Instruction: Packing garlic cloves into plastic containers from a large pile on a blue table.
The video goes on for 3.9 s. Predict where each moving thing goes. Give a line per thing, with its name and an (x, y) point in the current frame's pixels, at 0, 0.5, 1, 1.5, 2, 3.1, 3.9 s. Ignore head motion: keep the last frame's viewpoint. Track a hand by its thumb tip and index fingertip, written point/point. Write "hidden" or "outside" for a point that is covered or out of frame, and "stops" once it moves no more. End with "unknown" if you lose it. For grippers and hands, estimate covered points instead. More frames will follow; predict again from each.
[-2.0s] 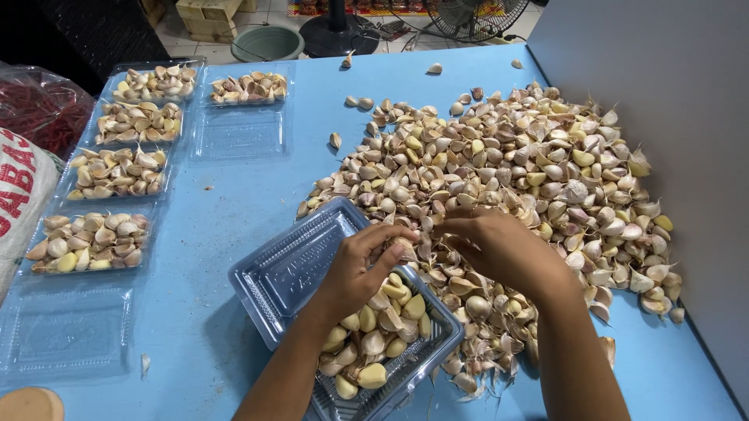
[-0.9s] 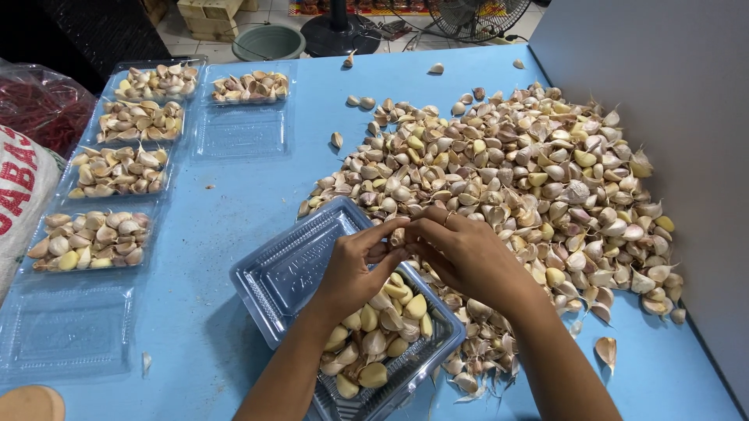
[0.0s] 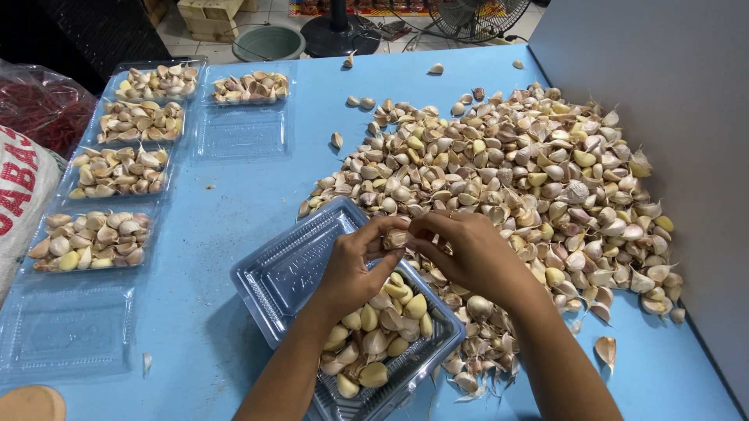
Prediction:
pinkish garlic clove: (397, 239) (404, 268) hidden hidden hidden hidden hidden
left hand: (401, 252)/(409, 227) (411, 277)/(415, 268) (418, 267)/(413, 271) (413, 273)/(414, 270) (410, 272)/(413, 269) (420, 265)/(422, 252) (415, 252)/(417, 257)
right hand: (413, 249)/(416, 243) (449, 227)/(441, 216) (464, 261)/(447, 246) (469, 255)/(447, 248) (466, 244)/(458, 247) (433, 273)/(427, 249) (429, 268)/(430, 262)

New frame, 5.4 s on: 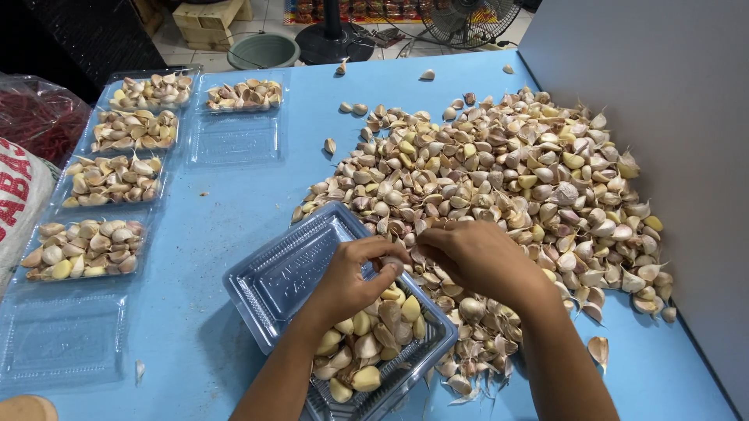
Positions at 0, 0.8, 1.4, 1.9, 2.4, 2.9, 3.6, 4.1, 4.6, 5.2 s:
yellowish garlic clove: hidden hidden hidden (427, 258) (408, 257) (411, 252) (406, 249) (402, 244) stops
left hand: (399, 264)/(410, 261) (410, 271)/(410, 282) (407, 270)/(408, 284) (410, 285)/(409, 261) (408, 267)/(415, 251) (402, 259)/(400, 263) (396, 255)/(395, 266) (391, 251)/(392, 264) stops
right hand: (436, 260)/(427, 258) (437, 258)/(439, 250) (448, 268)/(436, 251) (423, 276)/(422, 268) (413, 270)/(401, 272) (424, 246)/(415, 250) (422, 252)/(415, 247) (415, 255)/(422, 252) (411, 257)/(407, 254) (420, 252)/(418, 243)

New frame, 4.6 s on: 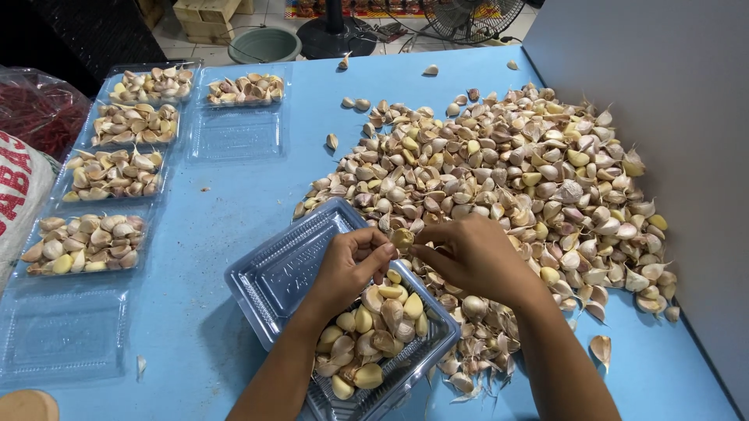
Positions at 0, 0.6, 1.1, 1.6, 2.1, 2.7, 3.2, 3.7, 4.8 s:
right hand: (415, 255)/(411, 252) (424, 250)/(422, 242) (418, 253)/(419, 247) (422, 252)/(419, 236) (428, 250)/(429, 239) (427, 250)/(421, 238) (430, 240)/(429, 233) (421, 255)/(429, 244) (416, 252)/(409, 248)

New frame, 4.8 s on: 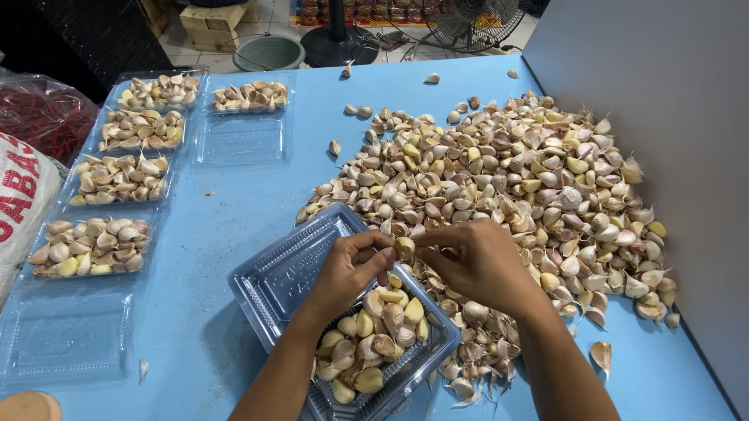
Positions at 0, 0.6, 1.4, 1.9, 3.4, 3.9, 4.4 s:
left hand: (394, 250)/(401, 256) (396, 252)/(402, 254) (386, 247)/(383, 277) (396, 266)/(394, 272) (407, 262)/(410, 245) (411, 270)/(392, 308) (374, 228)/(389, 257)
right hand: (417, 257)/(411, 253) (415, 257)/(410, 259) (427, 283)/(415, 275) (467, 267)/(447, 239) (451, 258)/(448, 258) (446, 256)/(433, 238) (381, 340)/(369, 331)

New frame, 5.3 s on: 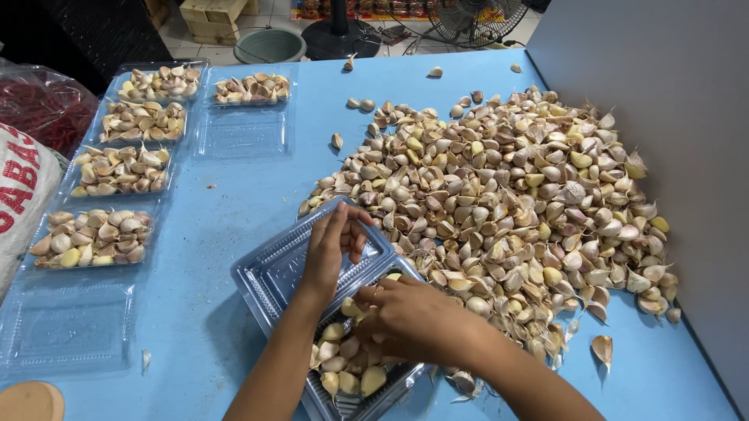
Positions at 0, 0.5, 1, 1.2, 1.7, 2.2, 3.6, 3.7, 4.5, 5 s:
left hand: (343, 204)/(372, 225) (375, 220)/(385, 231) (391, 256)/(396, 254) (372, 316)/(378, 299) (348, 326)/(356, 318) (330, 280)/(333, 254) (320, 261)/(328, 252) (335, 283)/(337, 279) (345, 281)/(327, 290) (351, 283)/(352, 262)
right hand: (374, 349)/(363, 339) (404, 286)/(398, 249) (400, 289)/(403, 254) (399, 287)/(405, 257) (397, 339)/(395, 321) (390, 293)/(385, 278) (390, 240)/(384, 200) (394, 237)/(387, 224) (402, 240)/(394, 229) (402, 244)/(411, 207)

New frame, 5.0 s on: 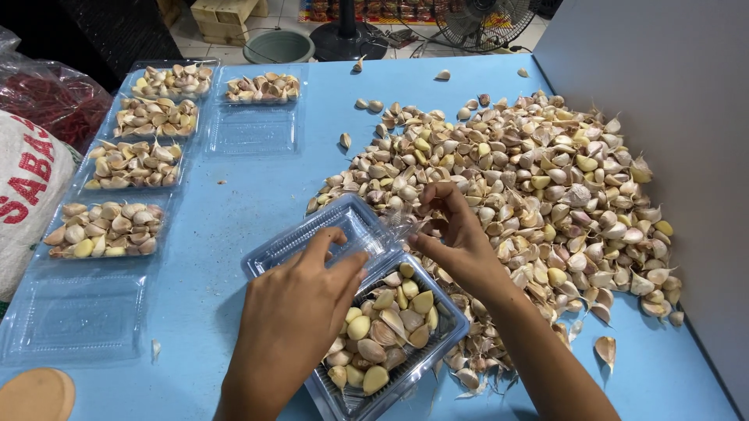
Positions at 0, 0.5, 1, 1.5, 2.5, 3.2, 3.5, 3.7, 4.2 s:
clear plastic clamshell container of garlic: (372, 324) (376, 333) (377, 335) (378, 335) (383, 334) (406, 302) (404, 286) (399, 281) (392, 211)
left hand: (361, 277)/(363, 256) (345, 328)/(352, 286) (352, 330)/(354, 308) (368, 350)/(364, 298) (377, 368)/(371, 259) (406, 311)/(394, 229) (396, 248)/(378, 216) (373, 241)/(363, 215) (368, 235)/(346, 193)
right hand: (411, 239)/(421, 204) (441, 286)/(407, 273) (429, 309)/(396, 258) (411, 314)/(407, 249) (418, 323)/(393, 247) (427, 262)/(419, 214) (435, 232)/(435, 188) (438, 220)/(449, 179) (484, 179)/(415, 181)

